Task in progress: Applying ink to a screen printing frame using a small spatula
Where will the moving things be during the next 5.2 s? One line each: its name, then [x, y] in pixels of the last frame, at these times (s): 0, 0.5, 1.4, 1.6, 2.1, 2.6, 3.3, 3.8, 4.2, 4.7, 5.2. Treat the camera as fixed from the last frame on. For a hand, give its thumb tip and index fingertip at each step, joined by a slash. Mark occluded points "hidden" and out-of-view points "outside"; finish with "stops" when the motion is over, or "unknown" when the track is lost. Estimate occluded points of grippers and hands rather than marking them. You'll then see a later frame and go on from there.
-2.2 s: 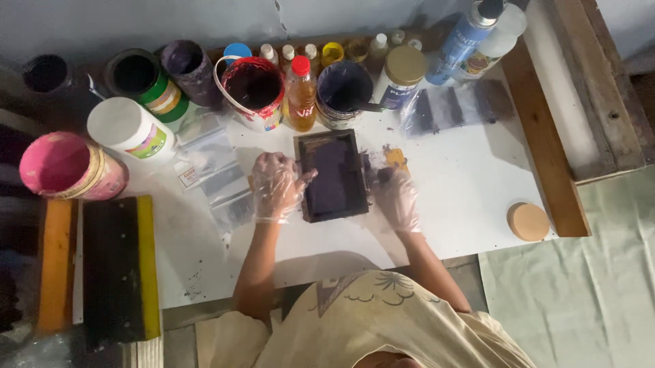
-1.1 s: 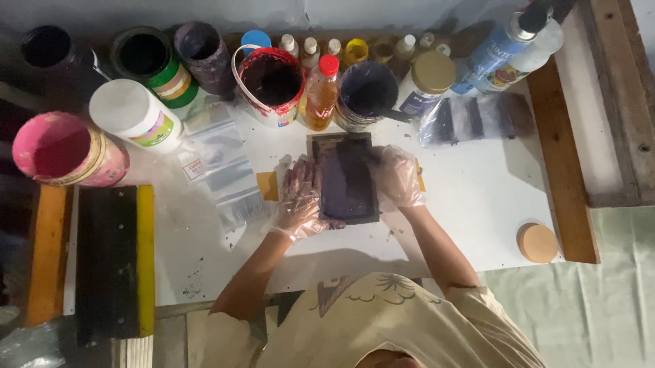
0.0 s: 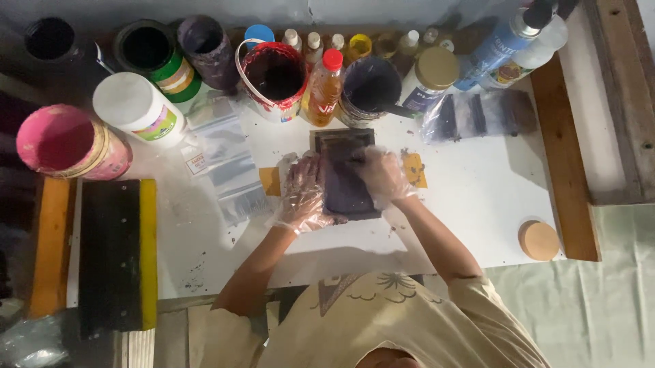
small ink-covered spatula: [357, 157] [352, 184] [351, 161] [342, 155] [358, 198] [356, 196] [356, 195] [357, 193] [346, 173] [354, 169] [355, 183]
right hand: [340, 162]/[353, 155] [351, 197]/[350, 187] [371, 162]/[373, 161] [351, 165]/[358, 158] [372, 180]/[362, 176] [367, 196]/[355, 200] [368, 202]/[355, 195] [359, 202]/[355, 194] [339, 181]/[348, 176] [348, 176]/[355, 176] [350, 188]/[358, 186]

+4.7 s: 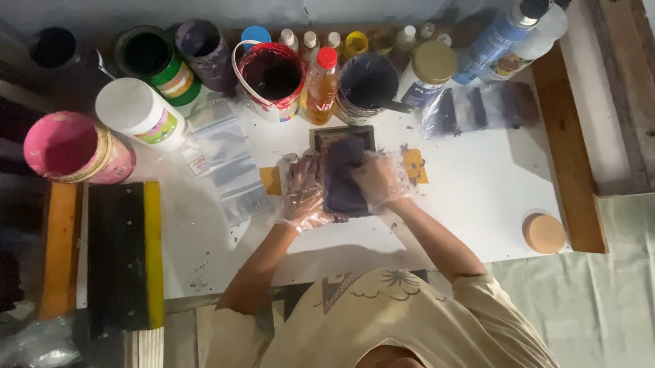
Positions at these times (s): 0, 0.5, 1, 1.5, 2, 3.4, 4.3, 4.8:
small ink-covered spatula: [355, 168] [356, 181] [361, 189] [349, 146] [367, 182] [362, 187] [351, 188] [345, 151]
right hand: [349, 175]/[357, 174] [352, 186]/[360, 184] [355, 196]/[365, 194] [350, 144]/[353, 146] [370, 188]/[365, 180] [359, 190]/[355, 186] [350, 195]/[355, 191] [341, 155]/[348, 154]

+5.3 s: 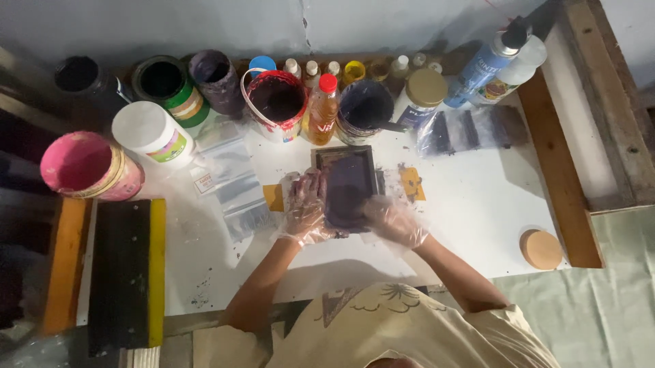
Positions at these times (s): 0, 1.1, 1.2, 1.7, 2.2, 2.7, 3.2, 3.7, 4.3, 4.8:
small ink-covered spatula: [363, 212] [365, 161] [364, 164] [354, 185] [358, 165] [359, 204] [351, 167] [358, 208] [358, 170] [365, 212]
right hand: [365, 222]/[357, 212] [359, 168]/[362, 159] [356, 167]/[359, 158] [362, 184]/[361, 183] [355, 175]/[354, 170] [363, 215]/[356, 201] [355, 165]/[357, 167] [364, 217]/[358, 206] [367, 172]/[363, 171] [368, 217]/[362, 213]

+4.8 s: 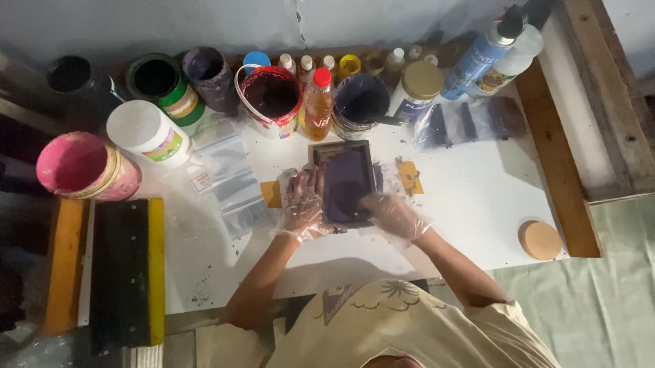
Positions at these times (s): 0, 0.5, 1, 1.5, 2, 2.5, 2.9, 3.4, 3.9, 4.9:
small ink-covered spatula: [362, 206] [364, 167] [364, 197] [355, 173] [363, 212] [359, 218] [323, 221] stops
left hand: [318, 183]/[325, 171] [318, 185]/[328, 167] [319, 186]/[323, 172] [320, 187]/[326, 170] [316, 187]/[323, 175] [315, 190]/[324, 174] [317, 195]/[305, 168] [307, 204]/[302, 183] stops
right hand: [365, 211]/[359, 207] [375, 171]/[368, 170] [364, 211]/[361, 201] [361, 177]/[359, 174] [374, 223]/[364, 209] [355, 235]/[355, 221] [370, 202]/[374, 199] [365, 202]/[379, 201] [370, 198]/[377, 199] [379, 204]/[382, 197]

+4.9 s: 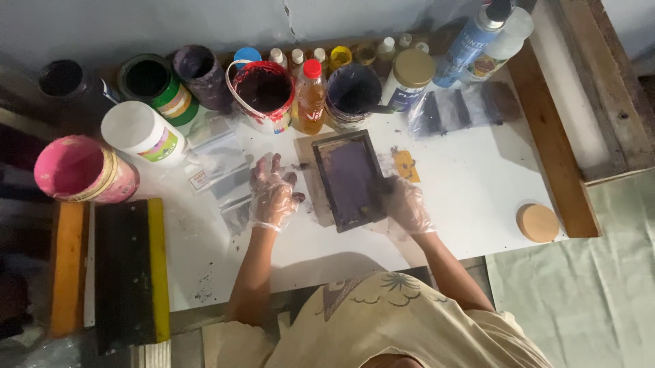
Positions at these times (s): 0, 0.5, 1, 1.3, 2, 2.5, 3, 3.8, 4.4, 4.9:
small wooden screen printing frame: [350, 180] [391, 183] [317, 182] [308, 181] stops
left hand: [305, 199]/[297, 180] [259, 161]/[265, 165] [295, 183]/[276, 191] [292, 192]/[276, 192] [291, 188]/[278, 188] [289, 188]/[272, 190] [295, 223]/[271, 166] [305, 232]/[276, 167] [287, 192]/[264, 184] [284, 194]/[270, 180]
right hand: [375, 192]/[379, 185] [412, 193]/[422, 192] [353, 196]/[357, 189] [336, 202]/[344, 194] [340, 197]/[349, 191] [335, 190]/[347, 193] [318, 231]/[323, 215] [340, 181]/[337, 172] [329, 191]/[341, 189] [332, 196]/[340, 194]

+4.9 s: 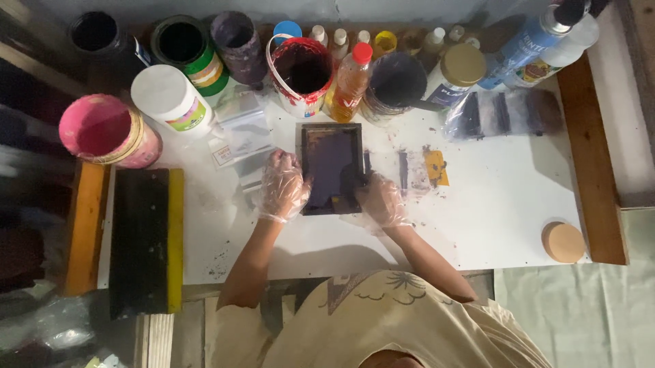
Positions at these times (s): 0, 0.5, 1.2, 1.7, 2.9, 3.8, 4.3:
small ink-covered spatula: [338, 202] [338, 202] [349, 191] [347, 194] [342, 147] [343, 188] [340, 142]
left hand: [308, 181]/[296, 166] [311, 179]/[296, 169] [306, 190]/[315, 153] [309, 192]/[313, 154] [315, 193]/[310, 154] [321, 192]/[311, 153] [311, 201]/[309, 154]
right hand: [359, 190]/[367, 189] [358, 184]/[364, 182] [343, 202]/[351, 196] [349, 199]/[351, 195] [341, 152]/[350, 153] [344, 197]/[344, 195] [337, 153]/[337, 143]

